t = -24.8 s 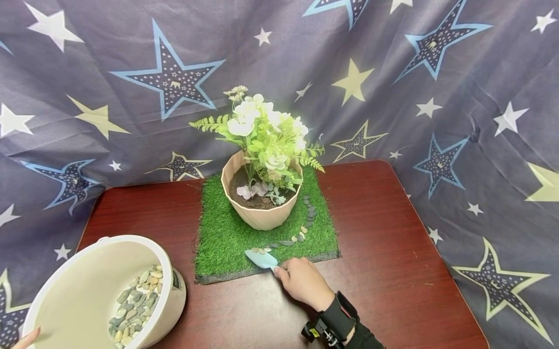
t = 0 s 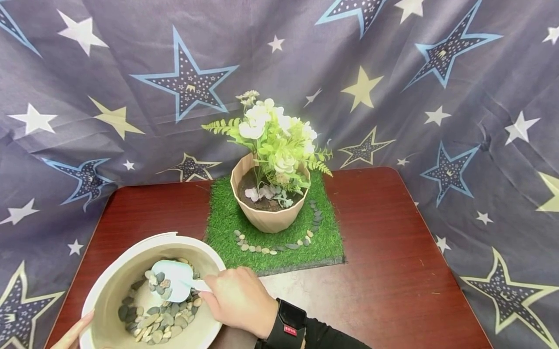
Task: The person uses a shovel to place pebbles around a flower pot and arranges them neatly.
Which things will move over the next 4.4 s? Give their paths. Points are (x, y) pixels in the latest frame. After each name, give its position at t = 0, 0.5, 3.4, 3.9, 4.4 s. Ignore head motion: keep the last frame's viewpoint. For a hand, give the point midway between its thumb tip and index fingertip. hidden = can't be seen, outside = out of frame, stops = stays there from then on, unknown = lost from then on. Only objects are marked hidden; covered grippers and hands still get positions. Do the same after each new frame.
light blue shovel: (176, 280) (183, 274) (222, 232) stops
cream plastic bucket: (153, 294) (150, 295) (114, 292) stops
small bunch of gray pebbles: (160, 284) (170, 278) (215, 228) (224, 225) (230, 224)
left hand: (80, 332) (77, 334) (35, 330) stops
right hand: (201, 292) (204, 287) (220, 248) stops

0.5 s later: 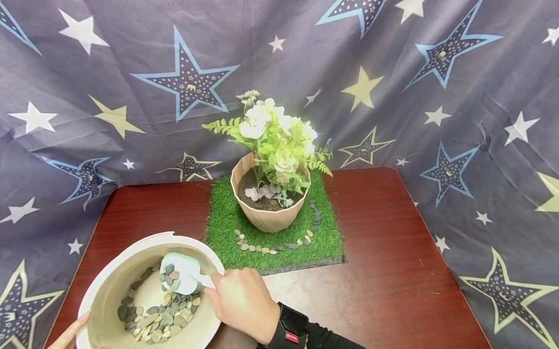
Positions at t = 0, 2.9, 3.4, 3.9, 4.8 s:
light blue shovel: (183, 273) (222, 231) stops
cream plastic bucket: (150, 294) (114, 291) (114, 291) (114, 290) hidden
small bunch of gray pebbles: (170, 277) (215, 227) (224, 225) (230, 224) (230, 226)
left hand: (77, 333) (35, 329) stops
right hand: (204, 286) (220, 247) (218, 248) (217, 247) (213, 248)

